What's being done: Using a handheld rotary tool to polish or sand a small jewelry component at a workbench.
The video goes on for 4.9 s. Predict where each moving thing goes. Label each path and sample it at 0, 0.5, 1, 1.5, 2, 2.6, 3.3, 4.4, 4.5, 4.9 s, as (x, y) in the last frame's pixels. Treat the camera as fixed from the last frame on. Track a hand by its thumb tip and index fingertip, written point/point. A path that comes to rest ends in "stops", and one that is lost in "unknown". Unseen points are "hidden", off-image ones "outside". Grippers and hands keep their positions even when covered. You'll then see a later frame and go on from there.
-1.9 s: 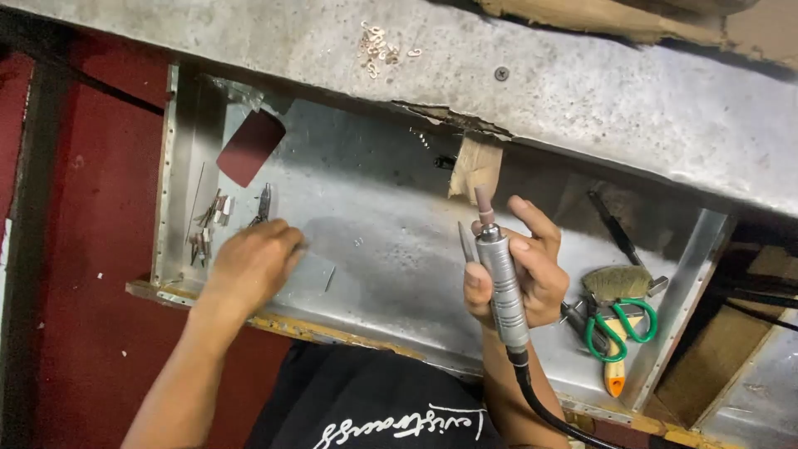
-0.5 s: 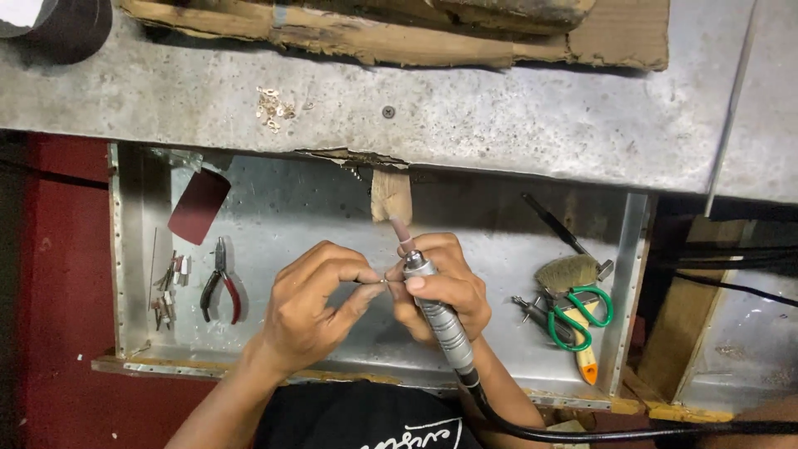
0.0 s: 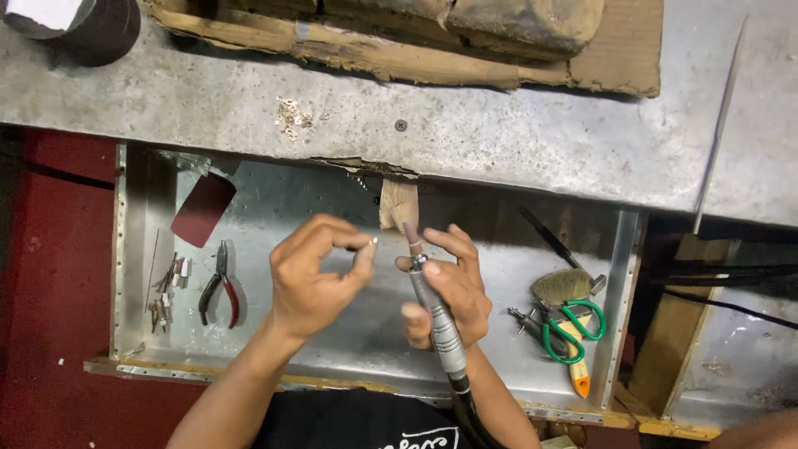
silver rotary tool handpiece: (438, 317) (431, 312) (425, 310) (428, 308) (420, 310) (421, 310) (426, 316) stops
small metal jewelry component: (375, 241) (388, 227) (384, 229) (387, 227) (380, 228) (381, 226) (382, 229) stops
left hand: (369, 239)/(367, 243) (384, 224)/(383, 229) stops
right hand: (404, 314)/(421, 274) (400, 290)/(427, 271) (398, 290)/(422, 274) (399, 289)/(423, 272) (393, 291)/(418, 274) (393, 294)/(420, 277) (398, 299)/(422, 281) stops

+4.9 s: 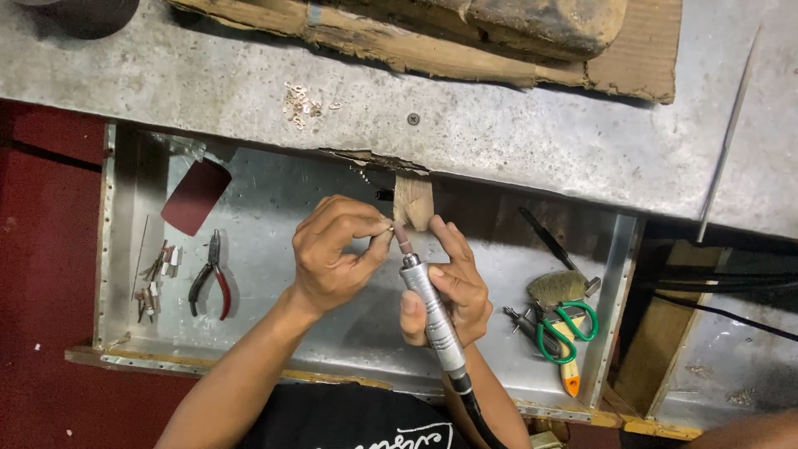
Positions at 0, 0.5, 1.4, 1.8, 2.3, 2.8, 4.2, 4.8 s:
small metal jewelry component: (393, 226) (393, 226) (390, 226) (392, 226) (393, 225) (387, 227) (397, 259) (390, 223)
left hand: (387, 224)/(388, 230) (383, 220)/(388, 232) (384, 222)/(386, 235) (382, 222)/(388, 232) (386, 222)/(388, 229) (387, 224)/(390, 234) (396, 260)/(396, 257) (385, 216)/(387, 222)

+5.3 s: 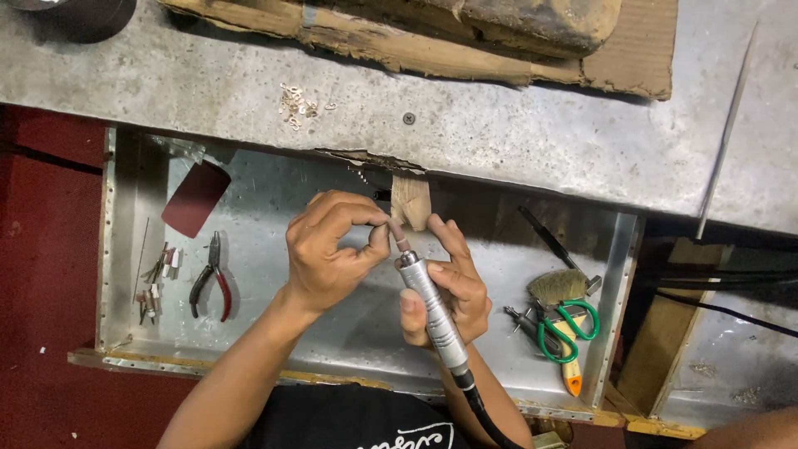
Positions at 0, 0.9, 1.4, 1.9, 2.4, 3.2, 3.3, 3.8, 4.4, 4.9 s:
small metal jewelry component: (387, 221) (384, 224) (382, 224) (385, 231) (387, 230) (388, 230) (385, 231) (386, 231) (385, 233) (405, 251)
left hand: (380, 215)/(385, 221) (381, 216)/(385, 222) (381, 216)/(382, 223) (392, 226)/(390, 233) (391, 226)/(390, 231) (393, 226)/(391, 233) (393, 228)/(388, 235) (392, 229)/(387, 236) (396, 230)/(391, 236) (399, 248)/(407, 251)
right hand: (407, 291)/(427, 272) (402, 293)/(425, 276) (396, 297)/(421, 278) (391, 291)/(420, 272) (394, 291)/(422, 274) (395, 291)/(423, 274) (392, 294)/(419, 274) (392, 292)/(420, 275) (393, 295)/(420, 276) (405, 263)/(433, 269)

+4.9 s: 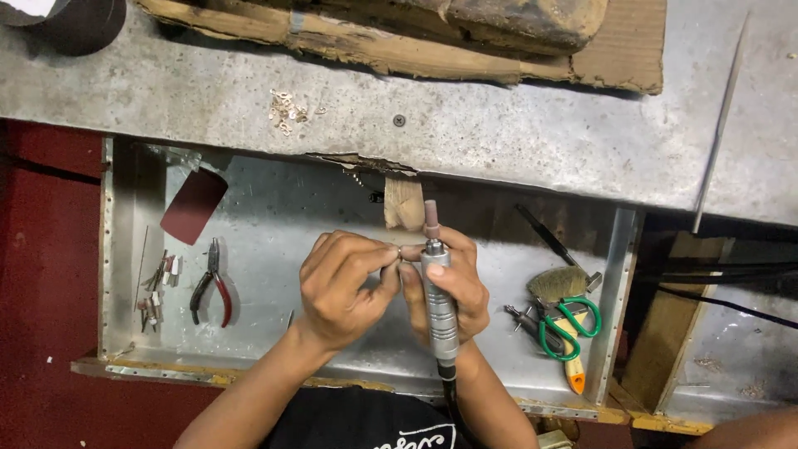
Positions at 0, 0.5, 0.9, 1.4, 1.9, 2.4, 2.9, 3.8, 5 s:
silver rotary tool handpiece: (440, 303) (442, 304) (437, 308) (437, 310) (420, 311) (420, 307) (423, 310) (421, 313) (417, 308)
small metal jewelry component: (399, 252) (399, 261) (396, 262) (382, 222) stops
left hand: (393, 249)/(400, 252) (394, 258)/(397, 255) (394, 262)/(394, 260) (378, 218)/(377, 223) stops
right hand: (399, 265)/(426, 270) (406, 260)/(428, 273) (398, 267)/(417, 281) (407, 293)/(431, 270) (390, 293)/(416, 276) (391, 290)/(417, 274) (396, 292)/(418, 273) (391, 298)/(413, 278) (388, 293)/(413, 273)

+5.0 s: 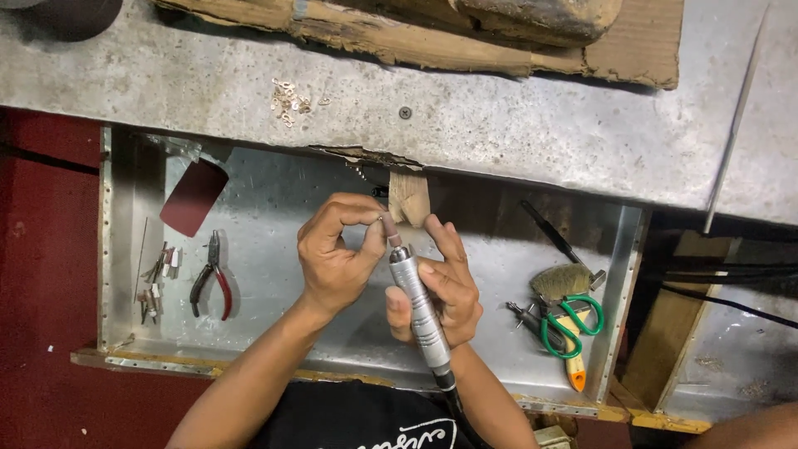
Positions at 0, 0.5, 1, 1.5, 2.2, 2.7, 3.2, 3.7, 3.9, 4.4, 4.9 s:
silver rotary tool handpiece: (420, 307) (415, 312) (425, 308) (430, 303) (419, 309) (423, 305) (423, 305) (419, 309) (427, 302) (453, 301) (446, 305)
small metal jewelry component: (380, 218) (383, 218) (383, 221) (390, 225) (379, 228) (384, 229) (383, 229) (378, 231) (389, 228) (402, 262) (395, 256)
left hand: (383, 218)/(378, 222) (384, 217)/(380, 220) (383, 219)/(380, 220) (385, 222)/(382, 226) (383, 227)/(389, 229) (386, 226)/(390, 228) (387, 226)/(392, 227) (383, 229)/(389, 232) (384, 226)/(389, 227) (397, 262)/(401, 264) (395, 254)/(396, 253)
right hand: (391, 291)/(417, 271) (382, 297)/(410, 278) (396, 289)/(423, 272) (401, 284)/(429, 266) (386, 295)/(415, 273) (389, 289)/(418, 267) (390, 291)/(418, 266) (385, 295)/(413, 270) (397, 286)/(424, 263) (410, 265)/(437, 267) (404, 297)/(431, 272)

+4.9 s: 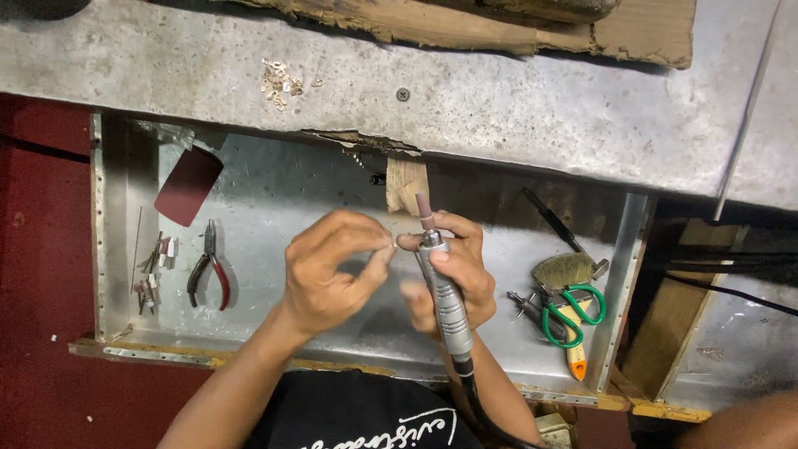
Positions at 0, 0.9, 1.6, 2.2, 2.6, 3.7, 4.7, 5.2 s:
silver rotary tool handpiece: (446, 294) (428, 297) (423, 297) (424, 296) (420, 297) (423, 298) (440, 296) (440, 307)
small metal jewelry component: (394, 244) (383, 213) (382, 213) (384, 214) (380, 213) (384, 215) (387, 226) (394, 239)
left hand: (393, 243)/(395, 241) (383, 209)/(381, 216) (386, 211)/(382, 217) (383, 209)/(381, 216) (383, 211)/(378, 218) (383, 213)/(380, 214) (383, 222)/(382, 225) (395, 236)/(396, 233)

